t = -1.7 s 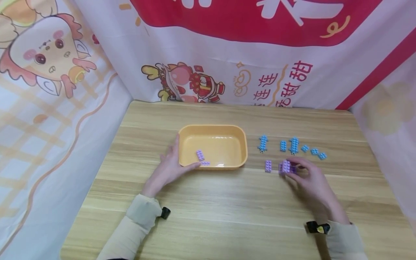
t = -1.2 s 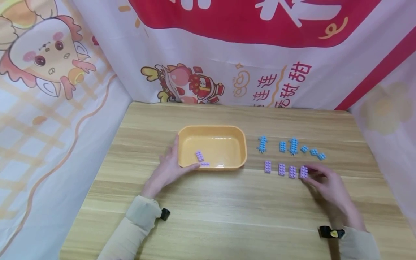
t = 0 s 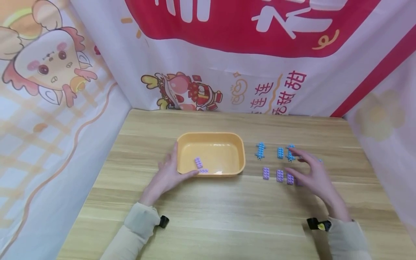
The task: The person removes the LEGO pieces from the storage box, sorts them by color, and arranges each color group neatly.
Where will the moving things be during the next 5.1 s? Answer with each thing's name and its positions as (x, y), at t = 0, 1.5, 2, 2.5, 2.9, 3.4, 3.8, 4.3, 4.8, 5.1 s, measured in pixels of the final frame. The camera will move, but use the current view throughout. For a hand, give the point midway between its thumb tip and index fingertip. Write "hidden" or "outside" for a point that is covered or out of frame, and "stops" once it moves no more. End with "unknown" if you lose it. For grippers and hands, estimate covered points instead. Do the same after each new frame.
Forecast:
purple LEGO brick: (198, 162) (198, 162) (198, 164) (199, 164) (202, 162) (214, 160) (235, 162) (264, 168) (304, 182) (322, 189)
right hand: (283, 159) (196, 157) (191, 164) (192, 164) (196, 161) (208, 159) (228, 161) (258, 168) (298, 181) (316, 188)

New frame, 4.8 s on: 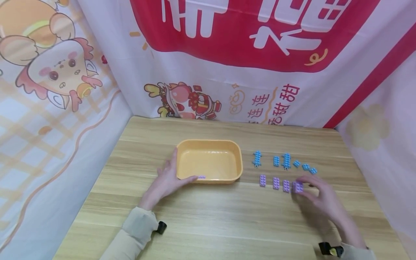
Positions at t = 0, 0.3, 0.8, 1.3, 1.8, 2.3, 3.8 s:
purple LEGO brick: (299, 187) (316, 195) (313, 197) stops
right hand: (294, 186) (310, 194) (306, 197) (298, 177) (250, 163) (218, 165) (199, 177)

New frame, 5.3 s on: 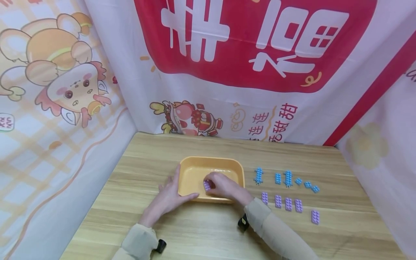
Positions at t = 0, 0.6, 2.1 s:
purple LEGO brick: (207, 186) (217, 179) (318, 204)
right hand: (202, 187) (212, 181) (310, 204)

